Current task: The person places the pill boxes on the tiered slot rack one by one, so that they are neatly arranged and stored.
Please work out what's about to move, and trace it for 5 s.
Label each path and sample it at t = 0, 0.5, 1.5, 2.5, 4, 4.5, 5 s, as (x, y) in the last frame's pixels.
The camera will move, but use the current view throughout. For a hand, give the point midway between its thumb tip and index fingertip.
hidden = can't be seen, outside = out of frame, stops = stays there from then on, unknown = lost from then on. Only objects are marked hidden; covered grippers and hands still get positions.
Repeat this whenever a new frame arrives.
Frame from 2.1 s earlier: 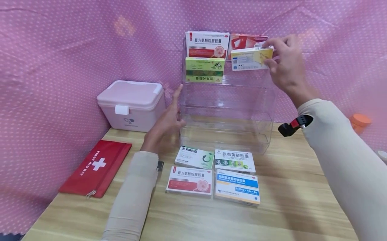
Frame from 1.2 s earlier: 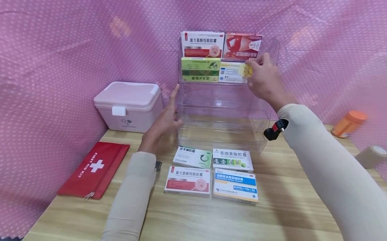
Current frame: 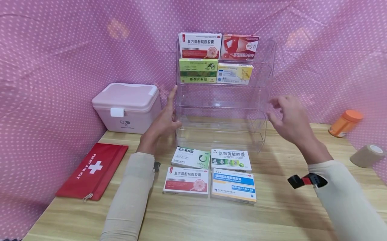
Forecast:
white pill box with green picture strip: (230, 160) (230, 160) (232, 161) (238, 163) (235, 138) (223, 93) (219, 92)
right hand: (265, 108) (255, 143) (245, 164) (249, 162) (249, 135) (239, 92) (234, 87)

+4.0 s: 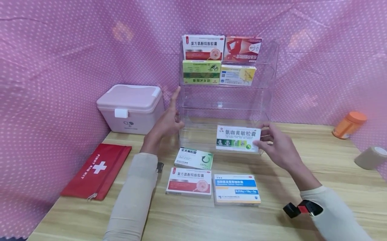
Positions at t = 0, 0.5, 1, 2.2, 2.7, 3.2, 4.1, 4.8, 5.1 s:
white pill box with green picture strip: (238, 139) (226, 94) (222, 93) (201, 94) stops
right hand: (252, 136) (242, 93) (237, 89) (215, 91) (236, 83) (259, 115) (242, 183) (241, 186) (242, 187)

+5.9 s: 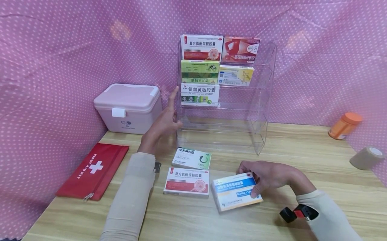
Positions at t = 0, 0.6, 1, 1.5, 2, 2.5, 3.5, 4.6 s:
blue and white pill box: (238, 191) (234, 182) (233, 158) (246, 114) (245, 78) (248, 81) (238, 95) (238, 96)
right hand: (240, 185) (239, 169) (243, 149) (259, 113) (260, 77) (262, 81) (251, 93) (248, 97)

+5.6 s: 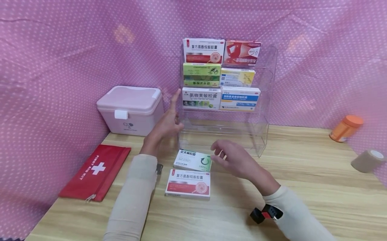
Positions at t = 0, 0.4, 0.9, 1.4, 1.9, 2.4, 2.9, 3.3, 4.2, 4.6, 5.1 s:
white and red pill box: (188, 183) (188, 183) (189, 183) (204, 185) (206, 184) (206, 184) (207, 185) (203, 181) (205, 161) (215, 137) (232, 109)
right hand: (210, 155) (204, 173) (202, 184) (214, 180) (214, 179) (215, 179) (216, 179) (213, 171) (216, 149) (229, 129) (247, 107)

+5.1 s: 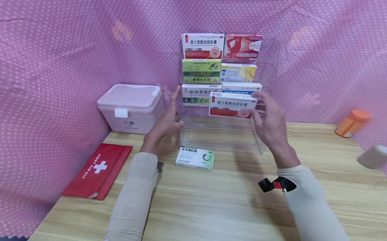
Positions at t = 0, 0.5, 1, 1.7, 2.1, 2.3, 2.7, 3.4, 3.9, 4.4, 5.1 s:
white and red pill box: (232, 106) (232, 111) (218, 116) (201, 115) stops
white pill box with green ring logo: (195, 158) (195, 158) (195, 158) (195, 158) (195, 158) (195, 158) (195, 158) (195, 161) (207, 163) (208, 164) (204, 163)
right hand: (248, 104) (247, 107) (230, 113) (215, 111) (218, 114) (216, 122) (208, 149) (212, 163) (220, 161) (219, 163) (218, 156)

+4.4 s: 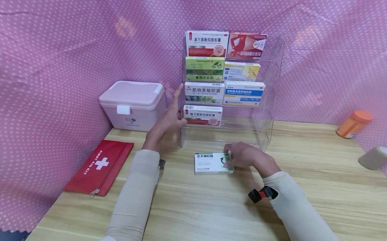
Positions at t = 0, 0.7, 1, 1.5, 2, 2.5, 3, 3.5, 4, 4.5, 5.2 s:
white pill box with green ring logo: (214, 163) (210, 162) (212, 151) (232, 123) (250, 103) (250, 105) (247, 110) (240, 117) stops
right hand: (221, 161) (220, 155) (223, 143) (246, 119) (264, 104) (263, 105) (262, 108) (254, 114) (250, 113) stops

